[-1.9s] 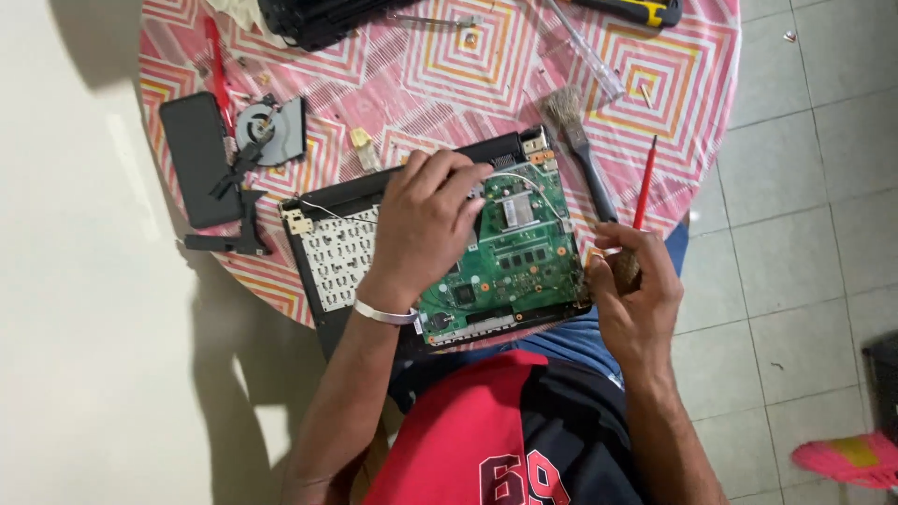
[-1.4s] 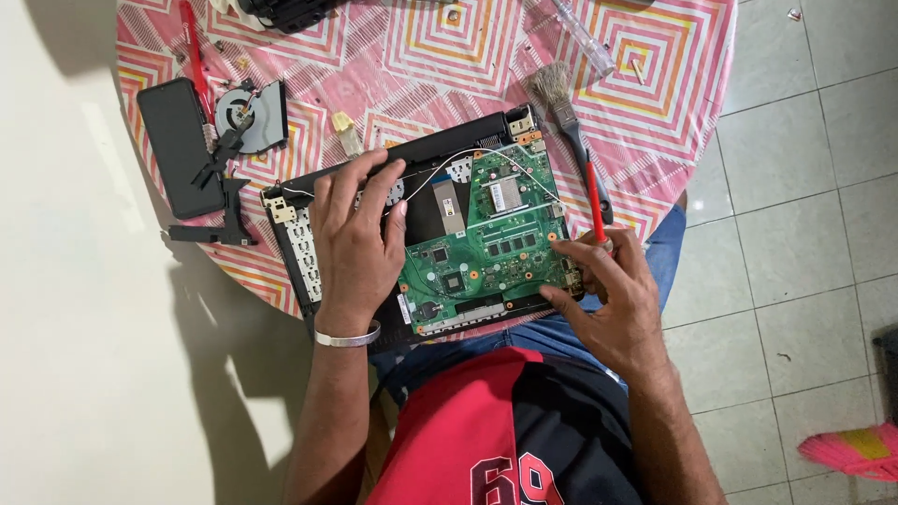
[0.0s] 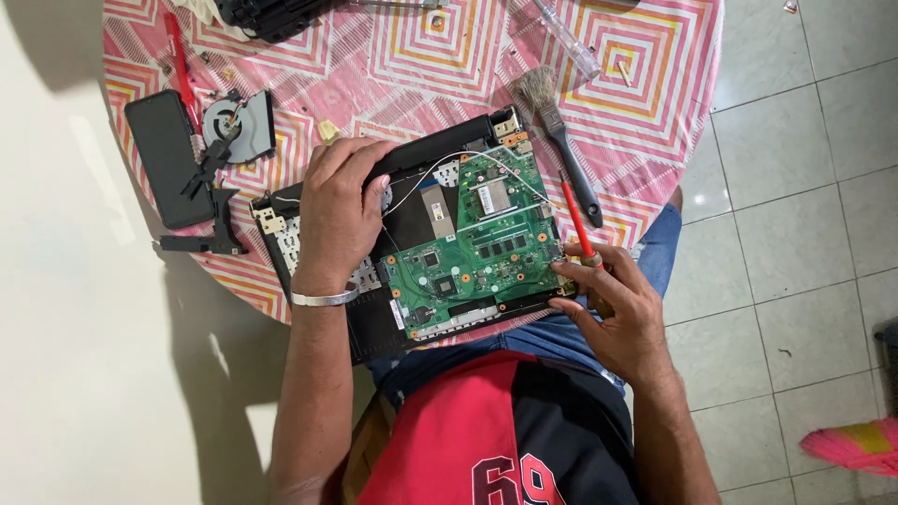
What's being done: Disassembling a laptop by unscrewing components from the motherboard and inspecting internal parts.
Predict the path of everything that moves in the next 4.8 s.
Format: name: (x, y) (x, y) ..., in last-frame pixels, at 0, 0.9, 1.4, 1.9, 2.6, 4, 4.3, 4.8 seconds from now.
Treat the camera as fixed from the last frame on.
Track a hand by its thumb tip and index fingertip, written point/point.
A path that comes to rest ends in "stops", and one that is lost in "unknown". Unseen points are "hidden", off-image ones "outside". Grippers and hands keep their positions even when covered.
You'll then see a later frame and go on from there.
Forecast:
red screwdriver: (586, 247) (578, 246) (570, 246) (582, 236) (584, 248) (598, 227) (598, 225) (630, 229)
opened laptop with green motherboard: (418, 238) (409, 233) (412, 231) (418, 226) (418, 214) (420, 223) (421, 221) (430, 216)
black antenna wire: (438, 299) (384, 244) (389, 242) (520, 293) (507, 292) (486, 286) (474, 290) (533, 268)
left hand: (383, 171)/(394, 142) (446, 295)/(438, 298) (446, 296)/(432, 296) (477, 283)/(466, 293) (457, 286)/(453, 293) (443, 290)/(444, 304) (435, 293)/(430, 304) (492, 275)/(487, 288)
right hand: (553, 293)/(553, 263) (550, 287)/(551, 272) (549, 286)/(545, 277) (554, 298)/(561, 262) (540, 293)/(555, 269) (557, 264)/(568, 249) (559, 261)/(568, 250) (591, 257)/(595, 250)

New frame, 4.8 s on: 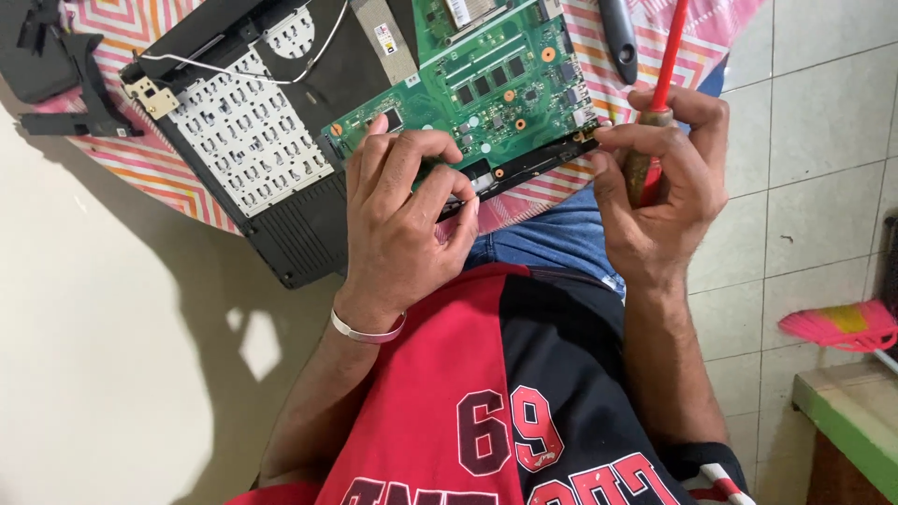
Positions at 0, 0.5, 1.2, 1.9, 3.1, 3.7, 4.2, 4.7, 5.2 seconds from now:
red screwdriver: (658, 102) (612, 119) (608, 122) (605, 129) (652, 113) (635, 121) (644, 120) (640, 126) (621, 138)
opened laptop with green motherboard: (368, 98) (372, 93) (373, 88) (381, 86) stops
black antenna wire: (512, 174) (517, 169) (519, 171) (518, 175) (376, 150) (379, 150) (387, 152) stops
left hand: (462, 180)/(455, 199) (477, 168)/(470, 184) (474, 178)/(468, 195) (479, 182)/(475, 196) (499, 169)/(502, 192) (501, 176)/(500, 192) (546, 174)/(517, 186) (550, 161)/(527, 186) (547, 158)/(526, 185)
right hand: (598, 147)/(605, 137) (552, 162)/(561, 159) (556, 165)/(566, 161) (551, 176)/(565, 157) (595, 156)/(598, 149) (578, 151)/(585, 151) (580, 150)/(593, 150) (577, 160)/(600, 145) (580, 158)/(587, 158)

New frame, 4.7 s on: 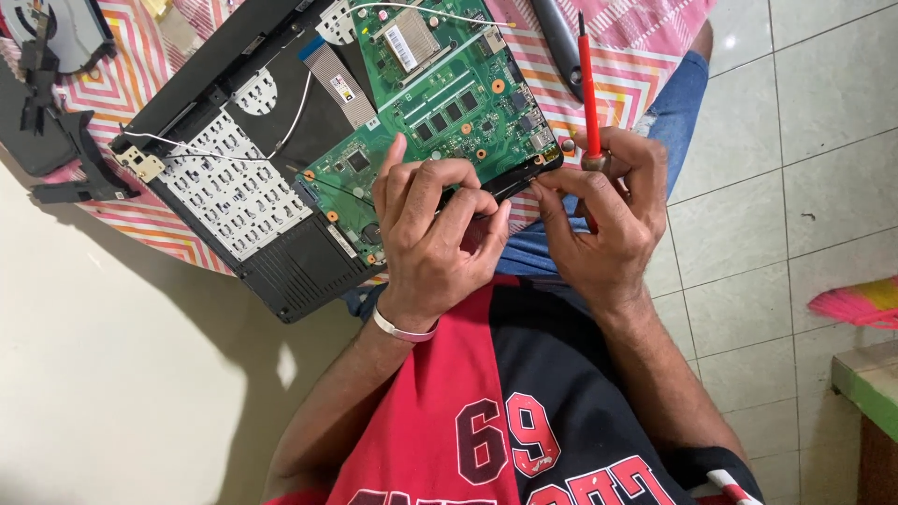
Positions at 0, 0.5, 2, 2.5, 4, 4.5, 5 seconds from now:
red screwdriver: (593, 147) (578, 159) (583, 149) (577, 149) (568, 153) (570, 147) (577, 144)
opened laptop with green motherboard: (341, 129) (337, 131) (333, 135) (332, 138) (309, 160) (308, 154) (318, 147)
black antenna wire: (358, 198) (355, 196) (358, 201) (358, 206) (351, 236) (346, 231) (479, 201)
left hand: (506, 191)/(486, 217) (504, 188)/(485, 216) (493, 183)/(494, 202) (503, 182)/(496, 203) (257, 226)/(278, 220) (246, 253)/(281, 235) (451, 219)/(446, 211)
right hand: (536, 185)/(558, 168) (541, 182)/(547, 182) (540, 175)/(549, 172) (541, 178)/(542, 176) (522, 183)/(530, 175) (523, 181)/(533, 173) (532, 178)/(537, 170)

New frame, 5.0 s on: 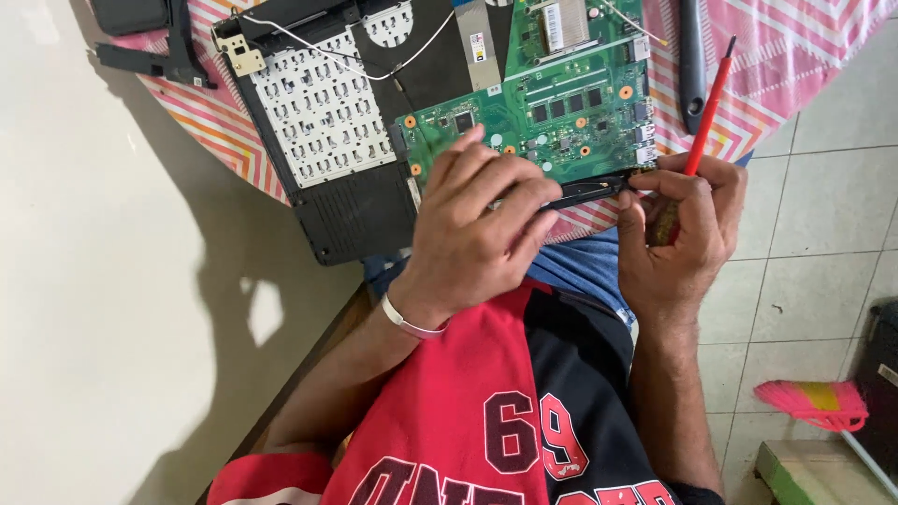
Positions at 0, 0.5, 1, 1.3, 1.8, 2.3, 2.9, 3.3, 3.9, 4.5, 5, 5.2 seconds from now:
red screwdriver: (692, 166) (697, 167) (703, 169) (704, 173) (709, 159) (704, 153) (699, 145) (701, 143) (699, 142) (707, 151) (710, 147) (712, 145)
opened laptop with green motherboard: (443, 95) (459, 90) (472, 87) (476, 88) (475, 86) (466, 82) (460, 87) (460, 87) (460, 88) (457, 84) (462, 77) (466, 75)
black antenna wire: (582, 192) (466, 170) (482, 170) (495, 168) (495, 167) (491, 161) (485, 161) (483, 160) (481, 162) (590, 187) (517, 189) (519, 187)
left hand: (558, 200)/(556, 191) (590, 183)/(582, 203) (606, 189)/(592, 195) (610, 196)/(605, 203) (607, 196)/(609, 203) (607, 193)/(608, 206) (604, 192)/(604, 205) (602, 194)/(603, 204) (603, 193)/(602, 204) (557, 55)/(547, 65) outside outside
right hand: (633, 187)/(642, 180) (637, 187)/(649, 178) (646, 186)/(654, 179) (652, 190)/(654, 182) (653, 182)/(664, 181) (643, 177)/(659, 177) (640, 178)/(654, 176) (640, 178)/(654, 173) (636, 184)/(650, 180) (645, 185)/(656, 186) (650, 190)/(659, 182) (652, 187)/(661, 185)

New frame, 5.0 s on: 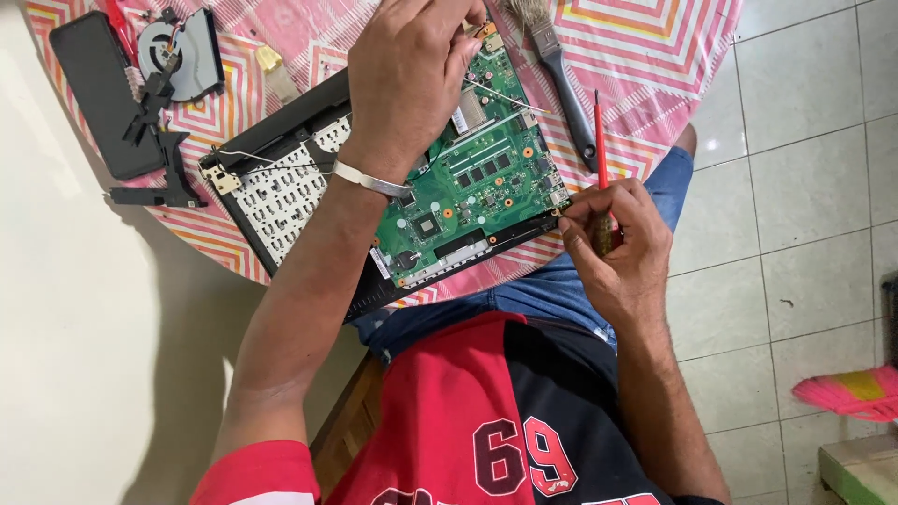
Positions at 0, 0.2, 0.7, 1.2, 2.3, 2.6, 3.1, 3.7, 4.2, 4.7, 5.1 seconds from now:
red screwdriver: (603, 182) (604, 180) (605, 180) (604, 181) (592, 120) (616, 125) (607, 126) (597, 127) stops
opened laptop with green motherboard: (390, 166) (392, 164) (393, 163) (391, 166) (378, 171) (384, 177) (383, 176) (380, 188) (375, 186) stops
black antenna wire: (446, 245) (447, 243) (449, 243) (445, 244) (421, 252) (421, 252) (421, 252) (358, 245) (401, 242) (441, 230) (388, 234)
left hand: (474, 39)/(470, 28) (472, 35)/(468, 43) (466, 37)/(474, 41) (467, 40)/(477, 43) (517, 156)/(510, 149) (508, 189)/(518, 190) (379, 181)/(393, 176) (367, 233)/(346, 237) (421, 231)/(399, 229) (458, 218)/(434, 219) (425, 216)/(415, 222)
right hand: (566, 224)/(572, 216) (567, 222)/(574, 219) (568, 222)/(574, 219) (566, 221)/(573, 218) (558, 157)/(558, 146) (579, 163)/(581, 150) (569, 167)/(578, 148) (562, 170)/(568, 158) stops

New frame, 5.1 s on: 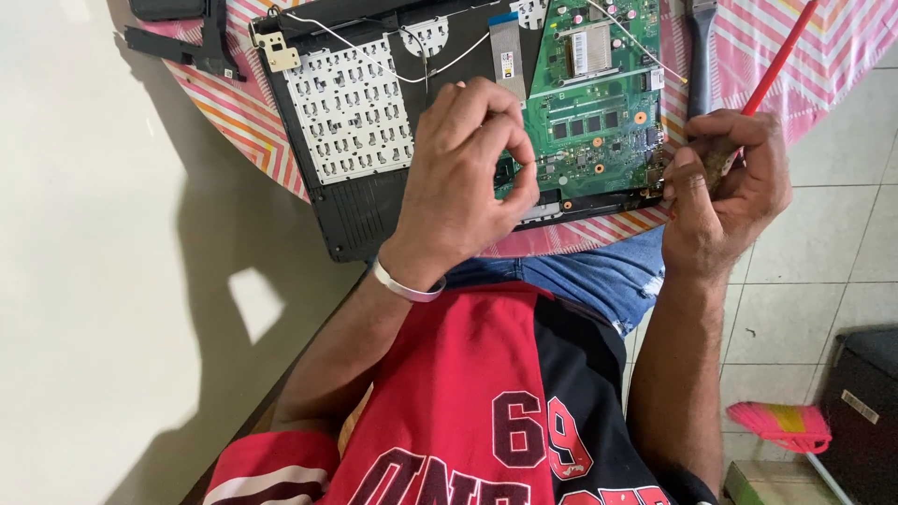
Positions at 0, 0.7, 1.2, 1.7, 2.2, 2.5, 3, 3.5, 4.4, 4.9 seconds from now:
red screwdriver: (748, 109) (749, 109) (754, 108) (755, 109) (757, 108) (760, 109) (762, 111) (737, 171) (760, 78) (748, 66)
black antenna wire: (505, 166) (438, 84) (439, 86) (437, 101) (424, 109) (421, 110) (419, 110) (417, 114) (493, 217) (493, 217)
white antenna wire: (464, 55) (464, 55) (464, 55) (464, 55) (464, 55) (464, 55) (464, 55) (464, 55) (469, 66) (567, 22)
left hand: (522, 159)/(515, 162) (502, 159)/(511, 168) (494, 170)/(526, 162) (526, 180)/(534, 188) (545, 195)/(552, 206) (544, 201)/(552, 206) (525, 195)/(525, 226) (543, 178)/(543, 217) (527, 141)/(517, 140) (507, 12)/(501, 15)
right hand: (689, 142)/(695, 132) (689, 152)/(695, 132) (690, 145)/(695, 132) (693, 150)/(699, 131) (697, 148)/(699, 131) (699, 146)/(702, 132) (700, 145)/(705, 128) (673, 197)/(684, 177) (690, 107)/(699, 89) (682, 92)/(684, 99)

